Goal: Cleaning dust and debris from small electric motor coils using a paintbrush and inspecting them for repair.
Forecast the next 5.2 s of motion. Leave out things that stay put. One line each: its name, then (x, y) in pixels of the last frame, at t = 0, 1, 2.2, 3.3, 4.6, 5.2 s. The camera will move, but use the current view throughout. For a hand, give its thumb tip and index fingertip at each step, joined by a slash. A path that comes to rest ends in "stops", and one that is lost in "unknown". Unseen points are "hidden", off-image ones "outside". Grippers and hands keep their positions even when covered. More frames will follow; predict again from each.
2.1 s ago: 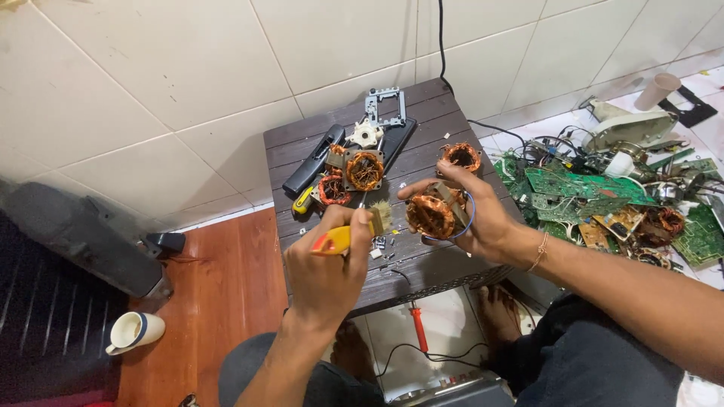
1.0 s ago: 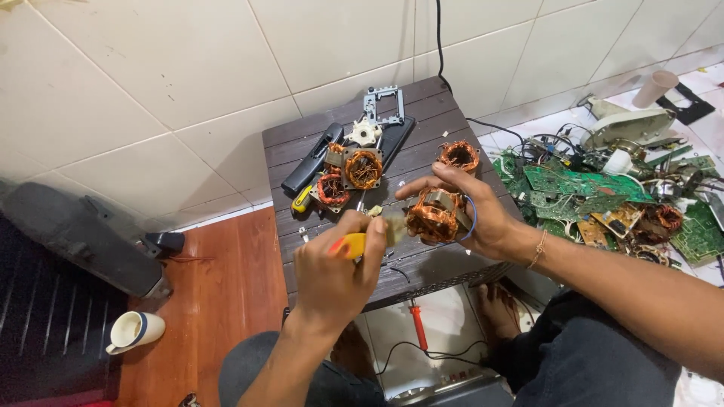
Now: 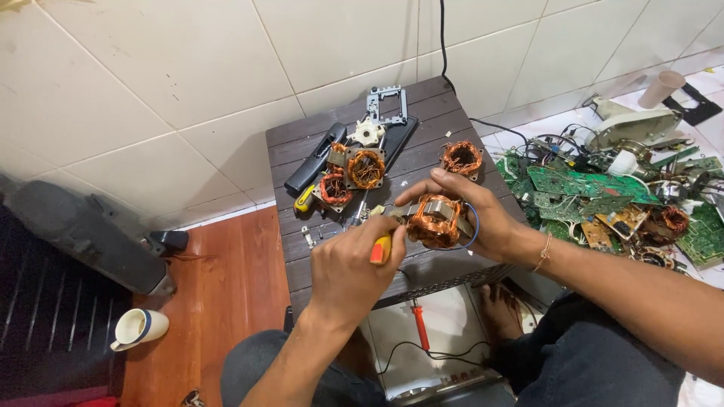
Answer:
yellow paintbrush with red tip: (385, 240) (367, 234) (406, 236) (390, 233) (383, 232) (391, 240)
small copper motor coil with blue wire: (438, 222) (438, 212) (431, 188) (427, 195) stops
left hand: (402, 228)/(396, 231) (384, 222)/(381, 226) (420, 239)/(417, 230) (393, 221)/(405, 223) (399, 229)/(408, 218) (412, 236)/(421, 231)
right hand: (437, 168)/(396, 199) (446, 159)/(403, 190) (438, 164)/(432, 159) (434, 164)/(412, 160) (434, 160)/(421, 163) (433, 159)/(412, 162)

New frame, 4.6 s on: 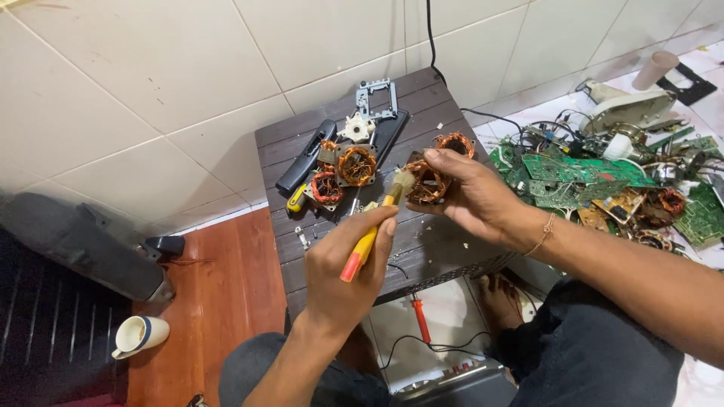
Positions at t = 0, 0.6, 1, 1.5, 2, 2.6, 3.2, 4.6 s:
yellow paintbrush with red tip: (376, 226) (384, 233) (378, 224) (348, 215) (430, 279) (428, 288) (416, 285) (390, 234)
small copper motor coil with blue wire: (428, 183) (425, 186) (426, 190) (426, 191) (435, 186) (407, 167) (393, 164) (393, 164)
copper motor coil with square frame: (455, 148) (455, 148) (455, 148) (455, 148) (455, 148) (455, 148) (455, 148) (418, 166)
left hand: (392, 222)/(400, 211) (405, 228)/(414, 223) (398, 224)/(407, 214) (356, 204)/(368, 202) (418, 301)/(433, 283) (413, 309)/(422, 298) (408, 297)/(412, 288) (404, 240)/(392, 206)
right hand: (426, 150)/(414, 153) (425, 149)/(404, 153) (422, 155)/(403, 159) (425, 151)/(406, 163) (423, 168)/(428, 173) (401, 174)/(410, 158) (466, 110)/(455, 109) (422, 132)/(411, 148)

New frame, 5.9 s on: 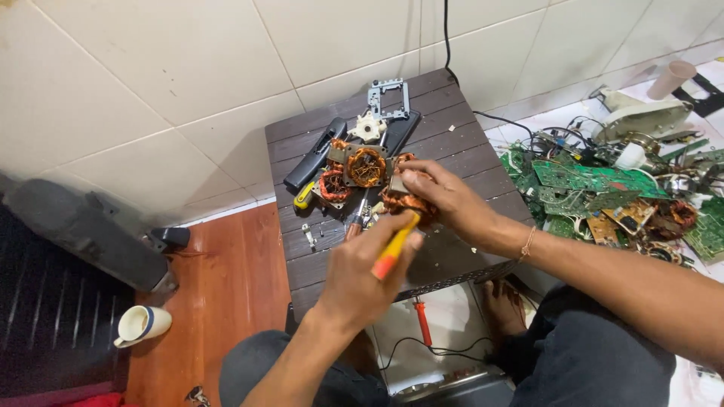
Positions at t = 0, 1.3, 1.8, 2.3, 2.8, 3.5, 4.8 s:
yellow paintbrush with red tip: (399, 239) (404, 244) (395, 234) (403, 241) (407, 246) (394, 244) (408, 269)
copper motor coil with square frame: (408, 203) (405, 197) (412, 196) (415, 201) (411, 204) (411, 205) (422, 189)
left hand: (420, 243)/(416, 221) (422, 242)/(412, 217) (409, 231)/(406, 207) (421, 241)/(419, 216) (428, 247)/(426, 221) (414, 239)/(415, 221) (425, 268)/(415, 271)
right hand: (407, 176)/(398, 167) (405, 163)/(384, 191) (417, 159)/(401, 189) (417, 158)/(404, 187) (412, 167)/(398, 194) (411, 168)/(403, 186) (424, 153)/(414, 177)

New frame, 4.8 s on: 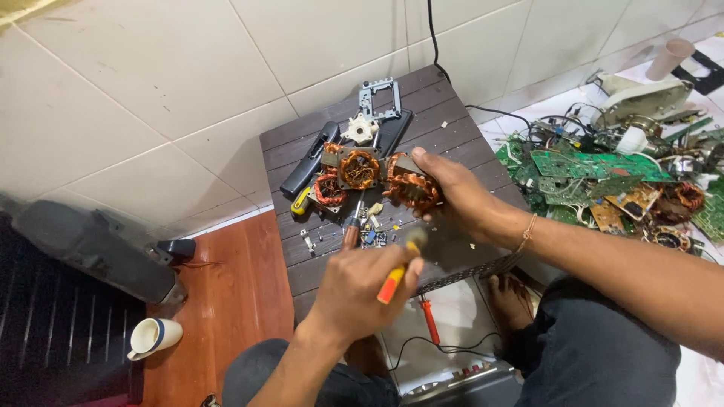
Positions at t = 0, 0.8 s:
yellow paintbrush with red tip: (400, 268) (422, 289)
copper motor coil with square frame: (413, 187) (441, 152)
left hand: (417, 266)/(408, 270) (437, 282)/(422, 286)
right hand: (412, 151)/(404, 176) (459, 119)/(433, 145)

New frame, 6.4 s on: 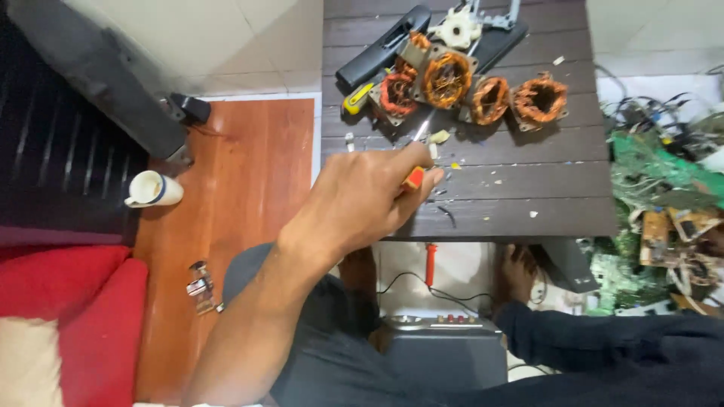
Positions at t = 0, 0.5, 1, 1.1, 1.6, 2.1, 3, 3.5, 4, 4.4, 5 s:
yellow paintbrush with red tip: (416, 176) (439, 187) (443, 192) (444, 195) (487, 207) (478, 214) (482, 136) (511, 155) (485, 141) (491, 156) (488, 152)
copper motor coil with square frame: (539, 102) (539, 102) (539, 102) (539, 102) (539, 102) (539, 102) (542, 127) (532, 158) stops
left hand: (434, 177)/(414, 173) (434, 193)/(440, 184) (450, 199)/(444, 193) (460, 197)/(439, 196) (456, 227)/(498, 207) (460, 233)/(492, 209) (504, 138)/(490, 133) (522, 149)/(520, 147) (505, 136)/(498, 146) (512, 148)/(501, 160) (512, 152)/(501, 157)

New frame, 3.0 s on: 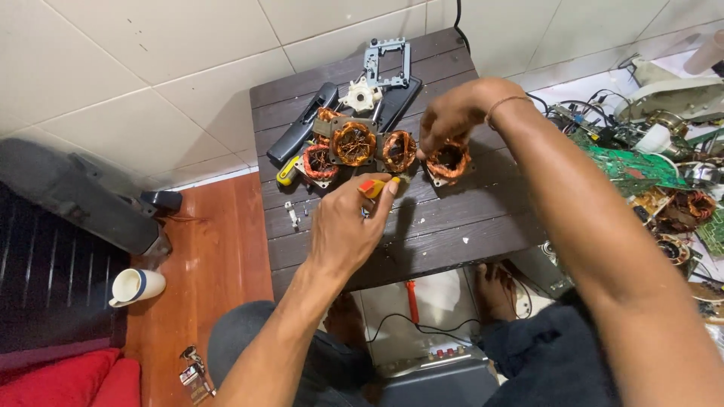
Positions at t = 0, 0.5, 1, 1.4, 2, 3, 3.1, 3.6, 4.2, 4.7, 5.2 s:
yellow paintbrush with red tip: (380, 187) (407, 197) (383, 190) (393, 201) (389, 199) (400, 211) (400, 209) (401, 213) (403, 228) stops
copper motor coil with square frame: (448, 161) (446, 189) (437, 193) stops
yellow utility knife: (288, 170) (288, 170) (288, 170) (288, 170) (288, 170) (288, 170) (288, 170) (288, 170) (288, 170) (293, 158) (296, 148)
left hand: (391, 187)/(388, 182) (409, 193)/(412, 190) (393, 185)/(395, 193) (402, 193)/(401, 204) (402, 197)/(400, 201) (413, 206)/(403, 214) (414, 206)/(404, 213) (413, 208)/(404, 215) (378, 218)/(397, 207) (299, 184)/(281, 161) (292, 182)/(281, 167)
right hand: (418, 157)/(424, 148) (448, 223)/(433, 165) (430, 226)/(428, 164) (424, 230)/(424, 161) (422, 231)/(423, 160) (421, 234)/(423, 162) (422, 233)/(423, 159) (417, 235)/(420, 162) (423, 233)/(418, 171) (428, 232)/(421, 173) (429, 230)/(423, 169)

